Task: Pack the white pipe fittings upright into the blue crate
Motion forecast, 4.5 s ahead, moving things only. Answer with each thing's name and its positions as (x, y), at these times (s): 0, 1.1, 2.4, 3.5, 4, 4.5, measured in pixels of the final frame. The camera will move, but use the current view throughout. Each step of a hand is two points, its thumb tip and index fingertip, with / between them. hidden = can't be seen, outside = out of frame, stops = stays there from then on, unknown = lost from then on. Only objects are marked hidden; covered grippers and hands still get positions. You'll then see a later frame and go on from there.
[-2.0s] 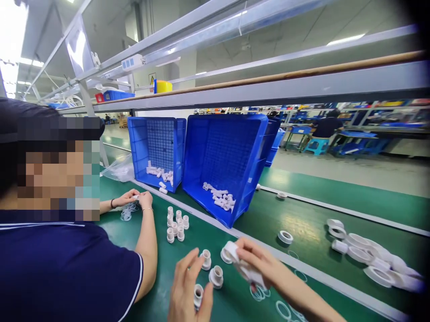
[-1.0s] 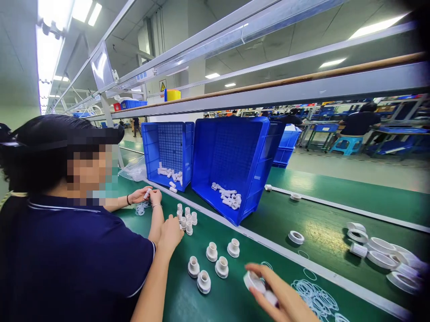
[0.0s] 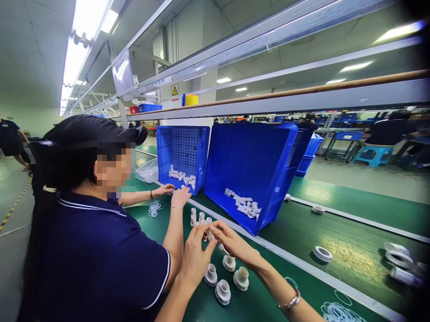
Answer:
white pipe fittings (pair): (211, 275) (211, 275) (211, 275) (210, 285) (278, 316) hidden
white pipe fittings (pair): (223, 292) (223, 292) (223, 292) (228, 306) outside hidden
white plastic ring nuts: (212, 234) (276, 285) (231, 232) hidden hidden hidden
white pipe fitting: (210, 235) hidden (211, 249) (211, 249) (211, 249) hidden
left hand: (212, 239)/(213, 227) (216, 243)/(207, 235) (191, 256)/(197, 254) (205, 287)/(210, 286) outside unknown
right hand: (212, 225)/(209, 230) (275, 293)/(268, 287) (233, 234)/(235, 236) (240, 315)/(235, 313) outside unknown

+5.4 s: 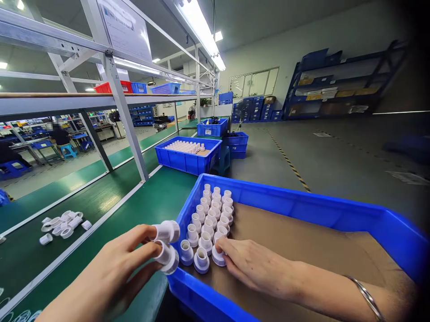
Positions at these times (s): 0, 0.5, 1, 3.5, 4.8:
white pipe fittings (pair): (166, 246) (219, 253) (259, 291) hidden hidden
left hand: (154, 260)/(161, 255) (210, 264)/(215, 269) (255, 301)/(259, 297) unknown
right hand: (229, 260)/(227, 262) (221, 257)/(211, 248) (291, 309)/(272, 277) outside unknown

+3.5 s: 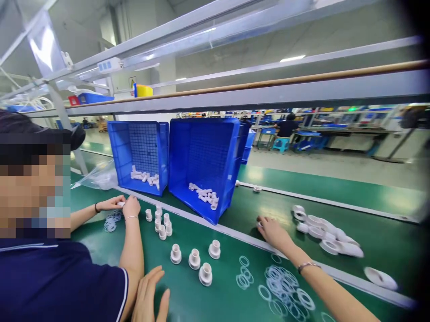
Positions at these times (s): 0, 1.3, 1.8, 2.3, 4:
white pipe fittings (pair): (206, 274) (212, 287) (229, 299) hidden hidden
left hand: (163, 298)/(165, 274) (183, 280)/(193, 276) (186, 259)/(193, 258) unknown
right hand: (258, 224)/(259, 222) (217, 282)/(217, 280) (240, 309)/(235, 295) unknown

